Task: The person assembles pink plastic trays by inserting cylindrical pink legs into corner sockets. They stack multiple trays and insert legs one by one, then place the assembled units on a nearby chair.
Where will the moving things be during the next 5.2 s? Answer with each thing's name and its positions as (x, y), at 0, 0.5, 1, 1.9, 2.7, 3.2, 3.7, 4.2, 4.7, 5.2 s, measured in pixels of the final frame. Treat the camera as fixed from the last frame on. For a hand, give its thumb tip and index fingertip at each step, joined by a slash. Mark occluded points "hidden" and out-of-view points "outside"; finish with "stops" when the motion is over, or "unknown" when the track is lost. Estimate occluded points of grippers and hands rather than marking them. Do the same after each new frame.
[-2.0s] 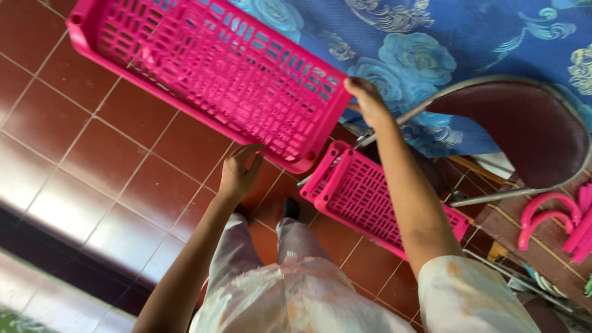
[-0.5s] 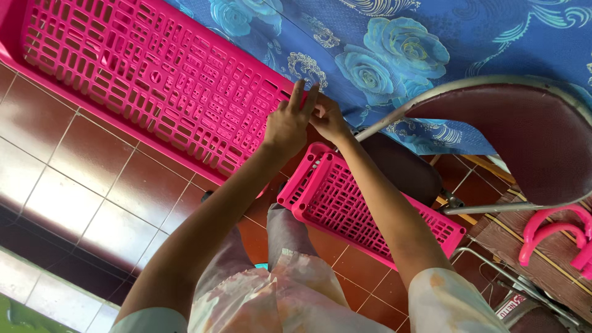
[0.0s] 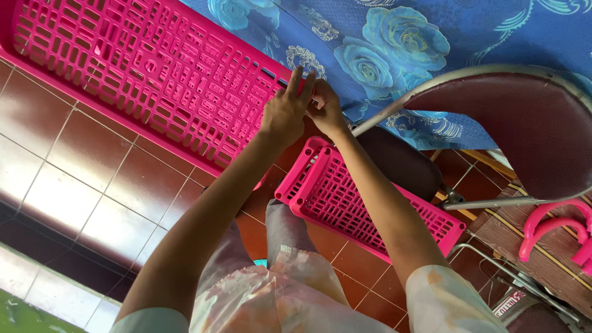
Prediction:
pink perforated plastic tray: (153, 69) (152, 67) (141, 67) (117, 81) (129, 95) (147, 88) (151, 89) (157, 94) (155, 90) (123, 93)
left hand: (294, 114)/(313, 71) (305, 119)/(308, 71) (277, 113)/(280, 88) (47, 106)/(12, 68) (49, 79)/(9, 22) (55, 81)/(41, 45) (44, 70)/(44, 47) (55, 72)/(59, 51) (55, 75)/(54, 51) (67, 66)/(81, 66)
right hand: (302, 103)/(304, 88) (301, 100)/(301, 89) (312, 94)/(313, 77) (31, 95)/outside (24, 104)/outside (17, 92)/outside (32, 90)/(17, 74) (35, 93)/(18, 60) (29, 91)/(5, 45) outside

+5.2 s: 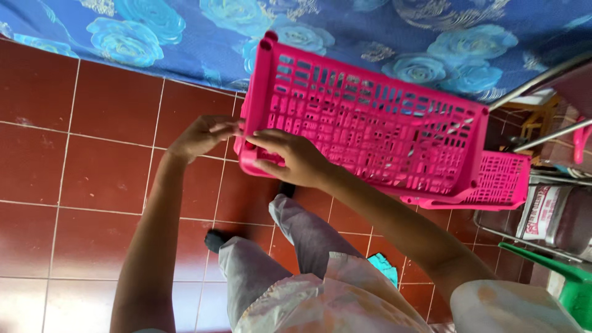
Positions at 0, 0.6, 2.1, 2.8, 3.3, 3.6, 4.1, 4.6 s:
pink perforated plastic tray: (365, 122) (331, 131) (336, 129) (331, 127) (333, 133) (350, 142) stops
left hand: (234, 132)/(242, 127) (235, 85)/(242, 41) (241, 88)/(247, 64) (242, 72)/(248, 64) (238, 68)/(232, 54) (262, 134)/(246, 100) (270, 158)/(256, 130) (277, 163)/(263, 134)
right hand: (259, 167)/(249, 137) (227, 74)/(240, 46) (231, 78)/(250, 54) (224, 94)/(248, 43) (248, 84)/(267, 47) (326, 142)/(339, 119) (326, 158)/(340, 135) (324, 183)/(336, 151)

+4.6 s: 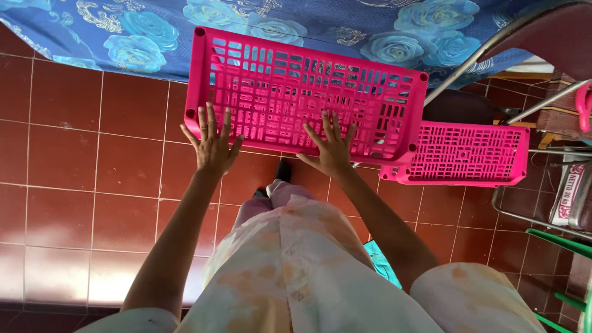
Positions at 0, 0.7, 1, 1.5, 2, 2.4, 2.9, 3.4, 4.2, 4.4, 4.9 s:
left hand: (242, 135)/(227, 107) (234, 156)/(218, 128) (237, 157)/(221, 128) (298, 156)/(290, 126) (409, 161)/(410, 132) (418, 163)/(419, 135) (463, 151)/(467, 139) (538, 132)/(540, 124) (539, 123)/(540, 116) (543, 118)/(543, 112) (542, 112)/(540, 108)
right hand: (298, 156)/(306, 123) (299, 154)/(306, 122) (298, 152)/(306, 118) (374, 148)/(391, 127) (440, 185)/(451, 173) (466, 181)/(478, 171) (511, 175)/(528, 168) (548, 137)/(577, 128) (530, 127)/(558, 112) (523, 127)/(549, 113) (528, 125)/(560, 110)

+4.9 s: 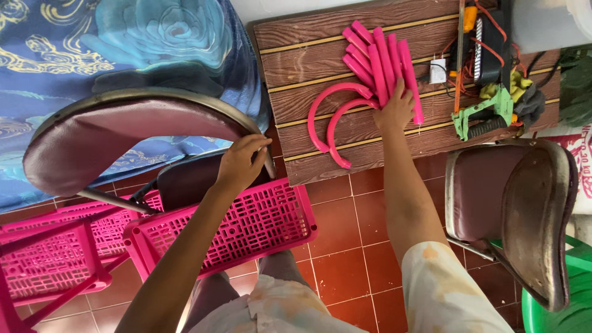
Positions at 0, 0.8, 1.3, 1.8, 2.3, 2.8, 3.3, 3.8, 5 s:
pink cylindrical leg: (396, 67) (356, 87) (187, 241) outside outside outside outside outside outside
pink cylindrical leg: (378, 75) (343, 98) (163, 261) outside outside outside outside outside outside
pink cylindrical leg: (386, 61) (350, 80) (142, 230) outside outside outside outside outside outside
left hand: (265, 150)/(269, 141) (270, 156)/(268, 142) (216, 213)/(222, 193) outside outside outside outside outside outside
right hand: (375, 113)/(403, 79) (339, 130)/(349, 107) (240, 243)/(221, 222) (66, 322)/(83, 290) outside outside outside outside outside

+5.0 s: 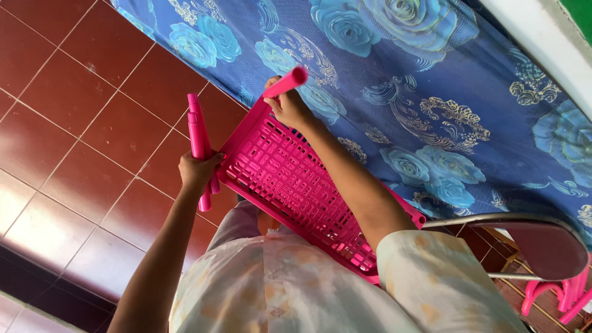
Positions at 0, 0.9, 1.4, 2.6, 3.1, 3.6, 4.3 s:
pink cylindrical leg: (285, 84) (272, 82) (261, 52) stops
pink cylindrical leg: (199, 159) (201, 166) (214, 168) (251, 94) (238, 108) (218, 120) (190, 60)
pink cylindrical leg: (203, 141) (202, 146) (200, 178) (204, 154) (203, 155) (204, 159) (206, 182)
left hand: (222, 155)/(214, 156) (222, 157)/(215, 159) (204, 164)/(223, 165) (220, 141)/(214, 136) (218, 141)/(213, 134) (215, 143)/(210, 138) (199, 172)/(206, 167)
right hand: (265, 97)/(270, 89) (263, 104)/(268, 92) (234, 151)/(217, 135) (225, 122)/(227, 108) (221, 131)/(221, 122) (214, 135)/(219, 129) (225, 196)/(220, 190)

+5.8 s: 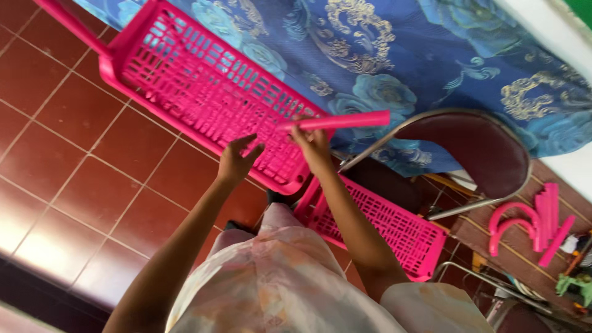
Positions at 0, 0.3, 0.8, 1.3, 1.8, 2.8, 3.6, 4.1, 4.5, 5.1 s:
pink cylindrical leg: (335, 121) (359, 89) (381, 83) (377, 91) (357, 93) (342, 101) (342, 101) hidden hidden hidden
left hand: (263, 147)/(256, 133) (273, 152)/(257, 116) (275, 148)/(259, 114) (274, 146)/(260, 110) (273, 147)/(258, 113) (290, 172)/(290, 152) (372, 235)/(379, 227) (423, 239)/(428, 232) (434, 228)/(438, 220) (433, 223)/(432, 215)
right hand: (293, 127)/(293, 119) (322, 99)/(326, 93) (339, 104)/(341, 100) (333, 115)/(339, 107) (328, 117)/(334, 109) (342, 158)/(357, 146) (430, 245)/(447, 238) (478, 228)/(506, 228) (473, 212)/(497, 209) (456, 226)/(479, 219)

